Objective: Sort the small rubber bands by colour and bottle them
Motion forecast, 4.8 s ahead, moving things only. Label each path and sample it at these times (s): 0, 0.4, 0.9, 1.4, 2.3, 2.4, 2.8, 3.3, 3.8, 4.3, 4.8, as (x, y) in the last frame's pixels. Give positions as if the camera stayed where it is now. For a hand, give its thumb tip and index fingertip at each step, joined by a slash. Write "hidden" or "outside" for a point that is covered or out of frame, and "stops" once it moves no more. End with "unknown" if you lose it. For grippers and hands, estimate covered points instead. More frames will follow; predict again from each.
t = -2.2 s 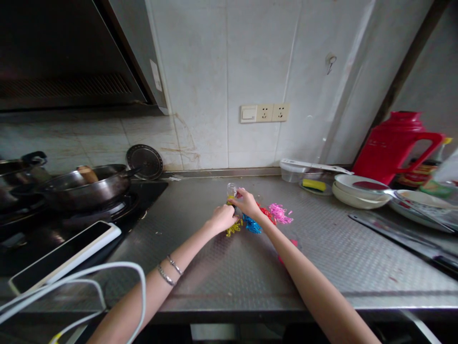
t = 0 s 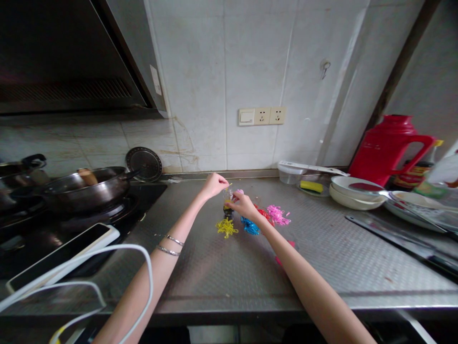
pinch of yellow bands: hidden hidden hidden (221, 224) (223, 188) (224, 188) (228, 188) hidden hidden hidden hidden
left hand: (229, 185)/(229, 187) (221, 185)/(221, 190) (223, 234)/(226, 223) (218, 224)/(223, 225) (222, 189)/(224, 189) (222, 189)/(225, 189) (226, 189)/(228, 189) (228, 185)/(228, 181) (230, 199)/(230, 196) stops
right hand: (227, 204)/(231, 202) (228, 203)/(231, 202) (228, 203)/(231, 202) (228, 203)/(231, 202) (226, 204)/(229, 201) (226, 204)/(229, 201) (226, 205)/(228, 201) (226, 204)/(228, 200) (229, 208)/(228, 195) (228, 219)/(227, 217) (230, 230)/(229, 228)

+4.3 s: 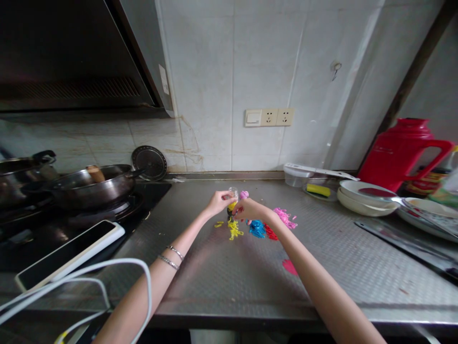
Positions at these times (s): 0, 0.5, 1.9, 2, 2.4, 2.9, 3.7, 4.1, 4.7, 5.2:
pinch of yellow bands: hidden (234, 224) (233, 181) (232, 182) (231, 193) hidden hidden hidden hidden hidden
pinch of yellow bands: (219, 225) (219, 225) (219, 225) (219, 225) (219, 225) (219, 225) (219, 225) (219, 225) (219, 224) (220, 207)
left hand: (236, 199)/(236, 199) (236, 200)/(235, 198) (236, 199)/(235, 199) (236, 199)/(236, 199) (236, 199)/(235, 199) (237, 199)/(236, 197) (231, 206)/(232, 206) (221, 222)/(224, 216) (219, 225)/(220, 224) (218, 212)/(218, 213)
right hand: (234, 220)/(233, 219) (235, 231)/(233, 230) (235, 181)/(232, 179) (234, 183)/(230, 180) (234, 187)/(231, 185) (242, 188)/(237, 184) (231, 209)/(234, 204) stops

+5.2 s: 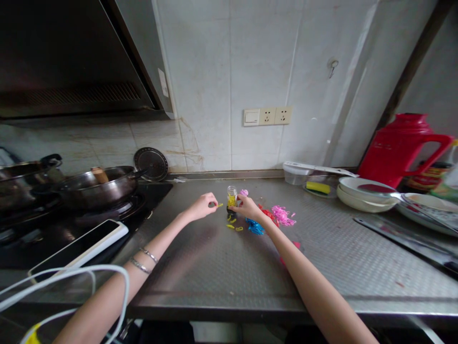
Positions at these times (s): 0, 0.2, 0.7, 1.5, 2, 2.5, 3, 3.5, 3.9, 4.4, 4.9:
pinch of yellow bands: (219, 205) (221, 189) (232, 186) hidden hidden hidden hidden hidden hidden hidden hidden
left hand: (218, 210)/(218, 211) (220, 190)/(219, 192) (230, 187)/(231, 187) (232, 200)/(232, 196) (235, 201)/(235, 197) (231, 197)/(229, 193) stops
right hand: (231, 208)/(234, 202) (231, 208)/(233, 202) (231, 208)/(234, 203) (231, 208)/(233, 202) (240, 211)/(241, 206) (233, 217)/(227, 218) (234, 216)/(229, 221) (237, 220)/(230, 224) (237, 219)/(230, 223) (237, 223)/(231, 225) (230, 227)/(230, 225)

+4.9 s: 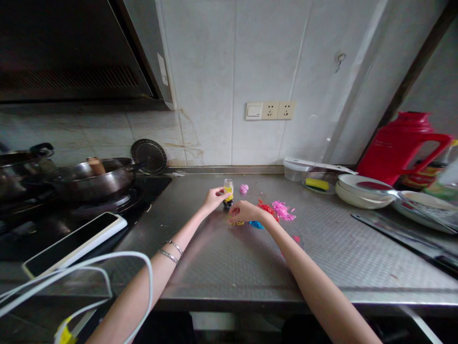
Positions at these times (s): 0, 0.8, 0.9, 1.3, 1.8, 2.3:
pinch of yellow bands: (232, 222) (229, 221) (229, 221) (231, 215) (229, 177) hidden
right hand: (231, 221)/(231, 219) (234, 220)/(230, 223) (234, 220)/(230, 223) (235, 216)/(230, 218) (236, 177)/(231, 177) (232, 179)/(224, 175)

